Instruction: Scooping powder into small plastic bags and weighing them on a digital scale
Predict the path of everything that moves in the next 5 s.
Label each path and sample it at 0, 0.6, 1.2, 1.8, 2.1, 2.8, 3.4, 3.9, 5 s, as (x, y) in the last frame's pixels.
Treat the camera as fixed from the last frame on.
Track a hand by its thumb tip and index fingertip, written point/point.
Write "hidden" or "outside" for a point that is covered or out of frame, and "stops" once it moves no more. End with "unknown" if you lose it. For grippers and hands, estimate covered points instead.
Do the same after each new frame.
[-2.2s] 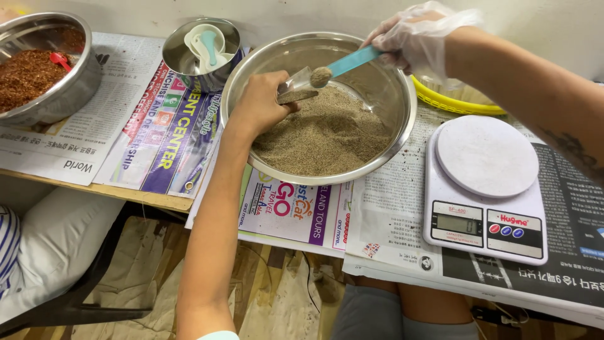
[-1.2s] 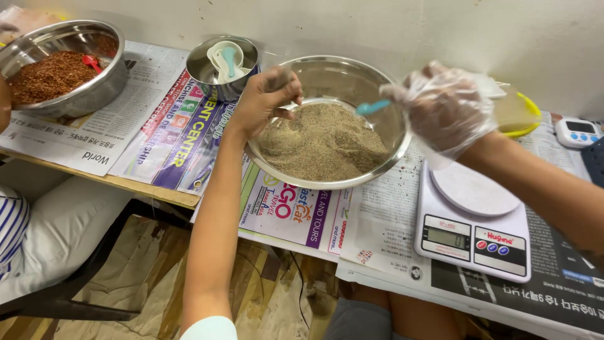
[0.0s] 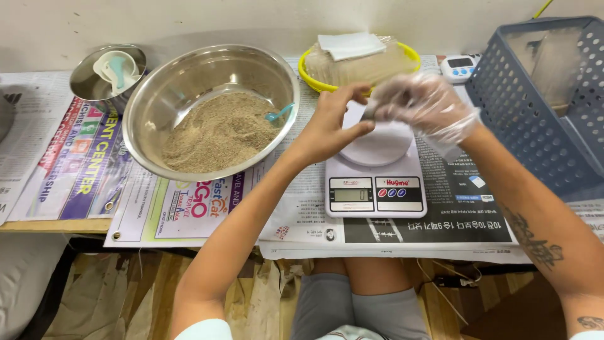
small clear plastic bag of powder: (374, 110) (370, 110) (367, 114) (365, 117) stops
left hand: (373, 126)/(372, 88) (367, 109)/(363, 109) (364, 118)/(361, 111) (361, 126)/(358, 118) (365, 127)/(362, 115) (365, 131)/(357, 123) (365, 128)/(362, 122) (363, 123)/(361, 119) (362, 128)/(358, 126)
right hand: (377, 110)/(373, 102) (367, 121)/(366, 115) (368, 124)/(369, 118) (365, 123)/(375, 111) (372, 120)/(373, 109) (376, 114)/(380, 110) (372, 125)/(376, 115) (373, 123)/(374, 116) (370, 111)/(376, 116)

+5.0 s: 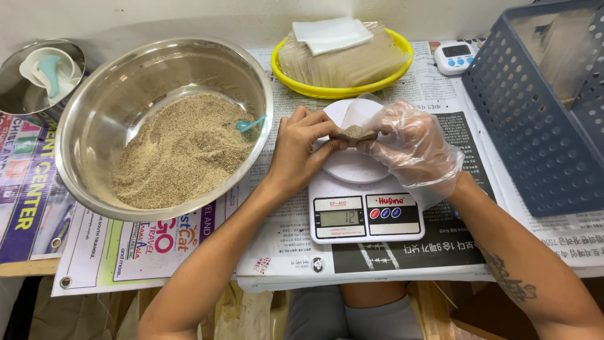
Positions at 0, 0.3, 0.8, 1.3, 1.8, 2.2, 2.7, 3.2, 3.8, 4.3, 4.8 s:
small clear plastic bag of powder: (354, 133) (354, 132) (357, 132) (357, 131) (358, 136) (356, 136) (360, 127) (361, 139) (360, 144) stops
left hand: (349, 142)/(345, 140) (348, 140)/(341, 137) (350, 133)/(345, 132) (352, 135)/(349, 125) (353, 131)/(352, 133) (347, 124)/(348, 128) (354, 141)/(346, 137) (353, 135)/(351, 131) (343, 128)/(341, 131) (335, 119)/(336, 119) (345, 144)/(338, 133)
right hand: (359, 125)/(366, 131) (361, 136)/(362, 126) (368, 124)/(371, 124) (366, 121)/(368, 118) (366, 128)/(372, 120) (357, 138)/(361, 129) (362, 132)/(368, 123) (369, 125)/(365, 124) (375, 124)/(374, 129) (381, 114)/(384, 122) (382, 116)/(383, 125)

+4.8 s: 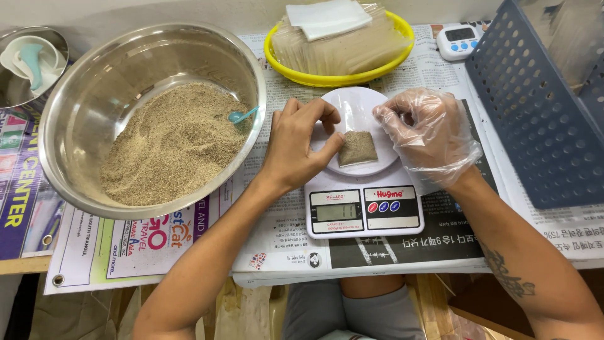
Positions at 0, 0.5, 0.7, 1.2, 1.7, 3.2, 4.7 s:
blue measuring spoon: (243, 115) (243, 115) (243, 115) (243, 115) (243, 115) (243, 115) (229, 121)
small clear plastic bag of powder: (356, 141) (356, 141) (356, 141) (356, 141) (356, 141) (356, 141) (106, 71)
left hand: (342, 136)/(335, 125) (333, 119)/(335, 99) (336, 119)/(336, 100) (339, 120)/(337, 101) (340, 119)/(337, 100) (365, 162)/(348, 112) (139, 88)/(129, 67)
right hand: (382, 106)/(382, 115) (381, 103)/(381, 116) (380, 103)/(380, 117) (384, 100)/(384, 112) (385, 99)/(384, 110) (378, 98)/(385, 113) (247, 123)/(213, 96)

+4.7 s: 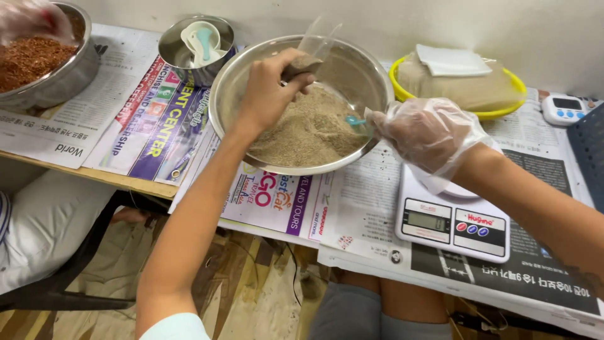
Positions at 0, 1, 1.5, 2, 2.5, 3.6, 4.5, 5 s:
blue measuring spoon: (361, 121) (370, 119) (346, 57) (312, 85) (309, 92) (325, 84) (343, 103) (337, 124)
small clear plastic bag of powder: (306, 60) (295, 78) (296, 79) (295, 82) (296, 92) (295, 89) (280, 79) (302, 78)
left hand: (320, 78)/(320, 62) (292, 98)/(300, 86) (296, 98)/(296, 86) (286, 99)/(303, 90) (278, 97)/(299, 94) (279, 87)/(292, 92) (262, 78)/(273, 76) (294, 82)/(302, 73)
right hand: (386, 125)/(364, 98) (415, 99)/(403, 83) (395, 56)/(385, 37) (368, 86)/(356, 70) (347, 79)/(380, 90) (353, 81)/(350, 85) (371, 104)/(395, 109) (383, 125)/(375, 115)

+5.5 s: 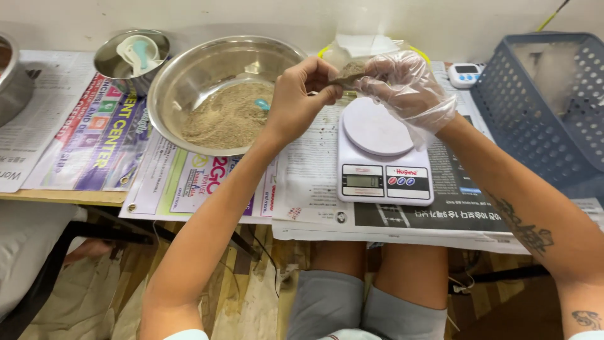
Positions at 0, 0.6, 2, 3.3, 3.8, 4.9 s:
small clear plastic bag of powder: (351, 76) (416, 99) (407, 95) (385, 119) stops
left hand: (343, 88)/(338, 81) (403, 103)/(401, 96) (393, 101)/(389, 92) (374, 111)/(368, 113) (371, 108)/(366, 110) (372, 89)/(363, 82)
right hand: (358, 85)/(356, 78) (415, 102)/(414, 91) (392, 109)/(392, 100) (396, 112)/(398, 88) (398, 111)/(398, 94) (414, 98)/(410, 96)

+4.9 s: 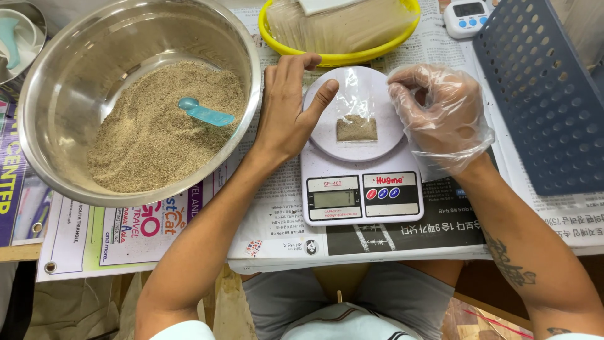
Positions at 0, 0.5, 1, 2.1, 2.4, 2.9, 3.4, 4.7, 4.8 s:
blue measuring spoon: (206, 112) (206, 112) (206, 112) (206, 112) (206, 112) (206, 112) (206, 112) (198, 44) (183, 6)
small clear plastic bag of powder: (356, 121) (356, 121) (356, 121) (339, 122) (340, 127) (371, 100) (343, 85) (98, 49) (99, 50)
left hand: (333, 82)/(322, 62) (335, 85)/(324, 68) (347, 94)/(328, 73) (332, 98)/(313, 83) (327, 87)/(318, 86) (360, 95)/(341, 62) (361, 100)/(357, 79) (84, 61)/(73, 38) (89, 63)/(80, 44)
right hand: (398, 86)/(391, 81) (397, 87)/(390, 84) (392, 84)/(387, 84) (352, 121)/(362, 102) (358, 117)/(368, 84) (374, 102)/(375, 95) (368, 70)/(364, 65) (239, 40)/(245, 5) outside

